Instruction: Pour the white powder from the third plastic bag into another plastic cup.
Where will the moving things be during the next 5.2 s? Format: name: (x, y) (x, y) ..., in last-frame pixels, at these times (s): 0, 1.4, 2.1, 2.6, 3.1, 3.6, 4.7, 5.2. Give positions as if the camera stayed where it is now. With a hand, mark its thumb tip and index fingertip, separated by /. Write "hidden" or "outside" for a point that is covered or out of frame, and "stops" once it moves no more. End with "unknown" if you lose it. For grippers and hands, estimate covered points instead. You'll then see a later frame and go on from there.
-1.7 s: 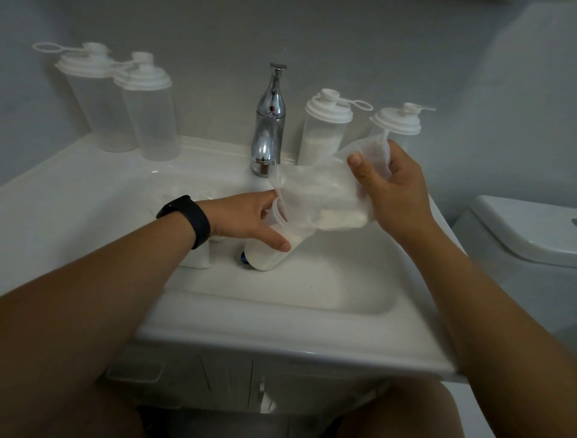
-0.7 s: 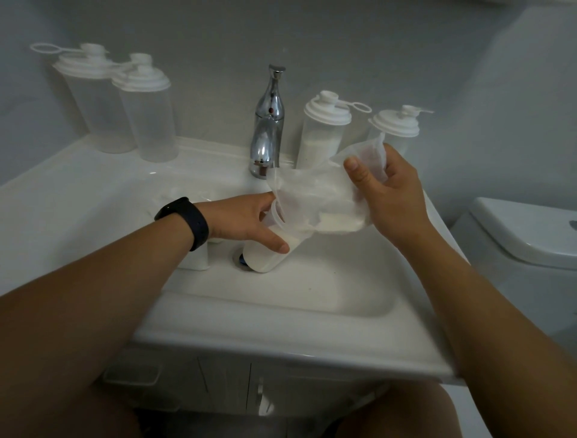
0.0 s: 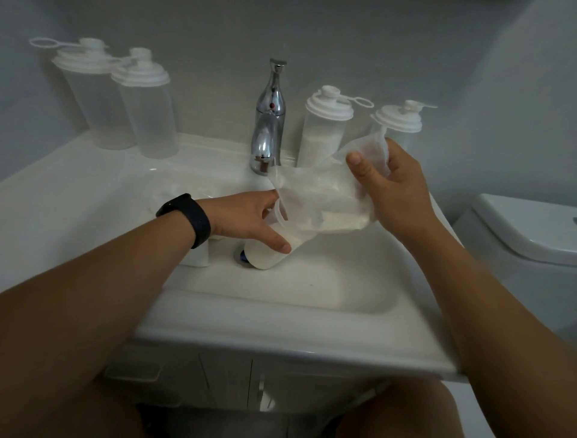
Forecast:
right hand: (352, 152)/(352, 152) (351, 151)/(351, 152) (362, 142)/(364, 157) (356, 144)/(358, 157) (356, 147)/(353, 154) (357, 146)/(356, 157) (354, 152)/(353, 167) (356, 148)/(356, 163)

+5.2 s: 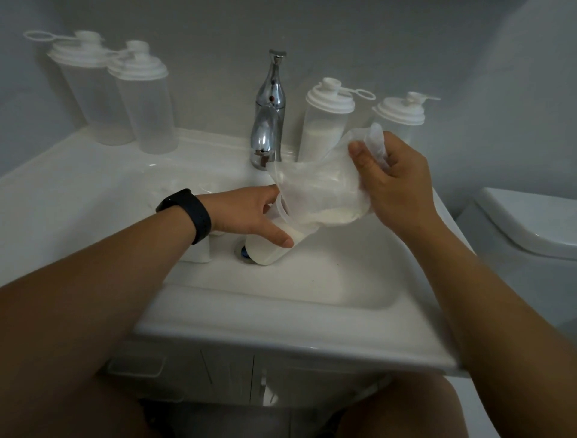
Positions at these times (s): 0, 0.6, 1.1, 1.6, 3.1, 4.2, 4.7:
right hand: (358, 141)/(358, 156) (356, 142)/(353, 156) (358, 141)/(355, 156) (359, 140)/(355, 154) (357, 141)/(355, 157) (362, 148)/(357, 169) (368, 141)/(362, 161)

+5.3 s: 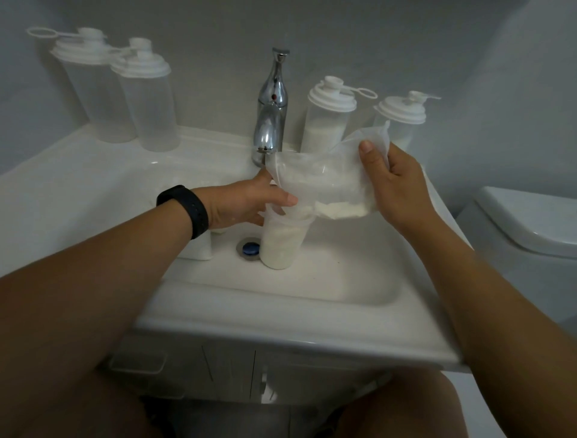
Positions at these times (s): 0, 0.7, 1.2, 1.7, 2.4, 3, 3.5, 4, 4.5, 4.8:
translucent plastic bag: (328, 178) (322, 178) (323, 175) (321, 167) (323, 158) (319, 166) (321, 158) (323, 152) stops
left hand: (296, 207)/(297, 173) (280, 196)/(287, 201) (276, 192)/(284, 197) (272, 190)/(281, 189) (277, 193)/(283, 188) (274, 195)/(281, 193) (272, 191)/(282, 189) (276, 194)/(282, 183) (275, 195)/(282, 188) (275, 192)/(283, 184)
right hand: (366, 142)/(353, 155) (358, 150)/(362, 173) (367, 149)/(386, 180) (370, 150)/(367, 157) (386, 142)/(380, 138) (376, 149)/(371, 149) (387, 148)/(380, 134) (393, 139)/(390, 127) (393, 138)/(391, 126) (391, 135)/(393, 123)

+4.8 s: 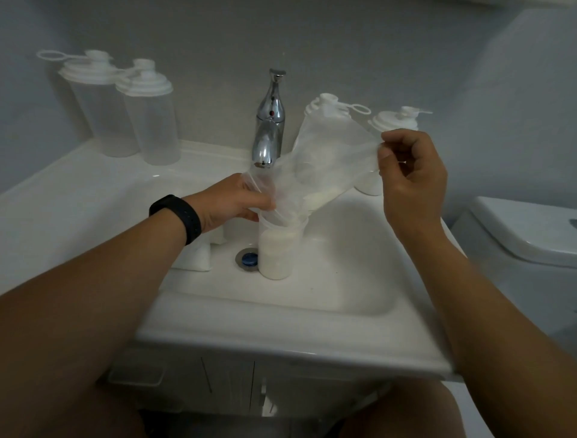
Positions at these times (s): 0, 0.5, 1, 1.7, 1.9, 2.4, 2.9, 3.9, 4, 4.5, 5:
translucent plastic bag: (319, 164) (317, 163) (316, 158) (316, 151) (315, 151) (313, 155) (316, 150) (317, 150) (317, 150) (324, 150) (357, 137)
left hand: (273, 205)/(281, 196) (271, 205)/(277, 204) (274, 204)/(279, 198) (277, 201)/(280, 197) (274, 199)/(280, 192) (275, 199)/(277, 195) (277, 198)/(275, 199) (277, 196)/(280, 194) (276, 194)/(281, 192) (278, 191)/(279, 191) (312, 192)/(308, 191)
right hand: (384, 150)/(385, 139) (351, 170)/(349, 176) (353, 159)/(350, 165) (346, 167)/(351, 186) (342, 169)/(346, 184) (368, 151)/(364, 166) (390, 142)/(382, 155) (396, 141)/(389, 154) (397, 141)/(389, 154) (336, 173)/(331, 179) (361, 174)/(357, 176)

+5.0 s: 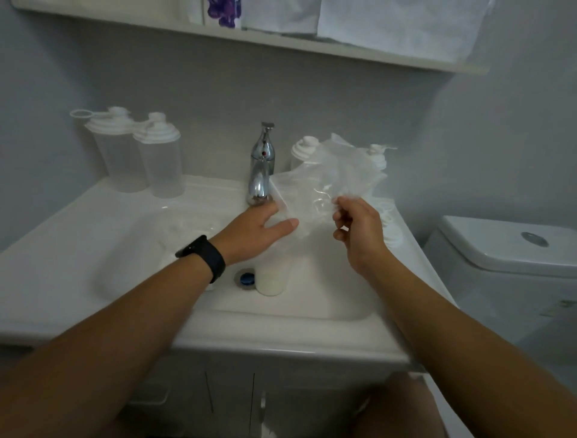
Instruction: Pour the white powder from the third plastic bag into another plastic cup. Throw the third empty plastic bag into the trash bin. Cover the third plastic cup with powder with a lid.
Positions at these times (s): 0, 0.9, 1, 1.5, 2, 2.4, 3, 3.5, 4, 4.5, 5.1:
translucent plastic bag: (326, 181) outside outside outside outside outside outside outside hidden hidden hidden
left hand: (298, 219)/(295, 218) outside outside outside outside outside outside outside (492, 338)/(503, 316) (282, 246)/(282, 220) (279, 273)/(247, 233)
right hand: (337, 203)/(334, 205) outside outside outside outside outside outside outside (537, 331)/(553, 331) (391, 233)/(400, 240) (350, 253)/(360, 236)

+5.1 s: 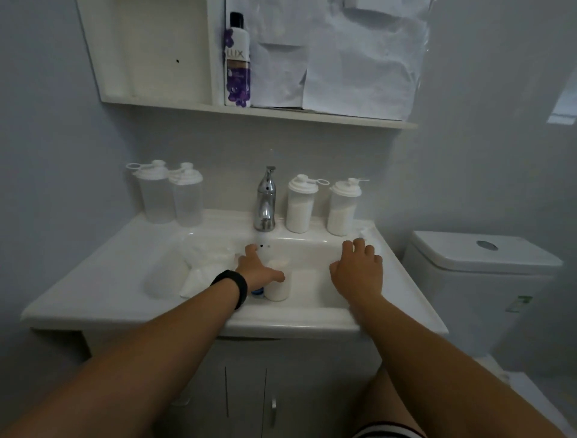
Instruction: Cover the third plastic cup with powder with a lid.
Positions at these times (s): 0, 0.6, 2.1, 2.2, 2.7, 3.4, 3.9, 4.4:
white cup lid with loop: (365, 237) hidden (298, 246) (298, 245) (292, 247) (279, 248) (284, 256) (285, 258)
left hand: (284, 278)/(257, 249) (295, 277)/(286, 256) (305, 287)/(299, 263) (303, 288)/(300, 264) (301, 283)/(300, 259) (273, 240)/(286, 249) (277, 245)/(290, 253) (281, 248)/(286, 251)
right hand: (338, 259)/(345, 246) (345, 240)/(358, 232) (282, 252)/(290, 237) (281, 253)/(289, 238) (279, 246)/(285, 242) (286, 235)/(276, 244) (293, 240)/(284, 254) (294, 242)/(279, 245)

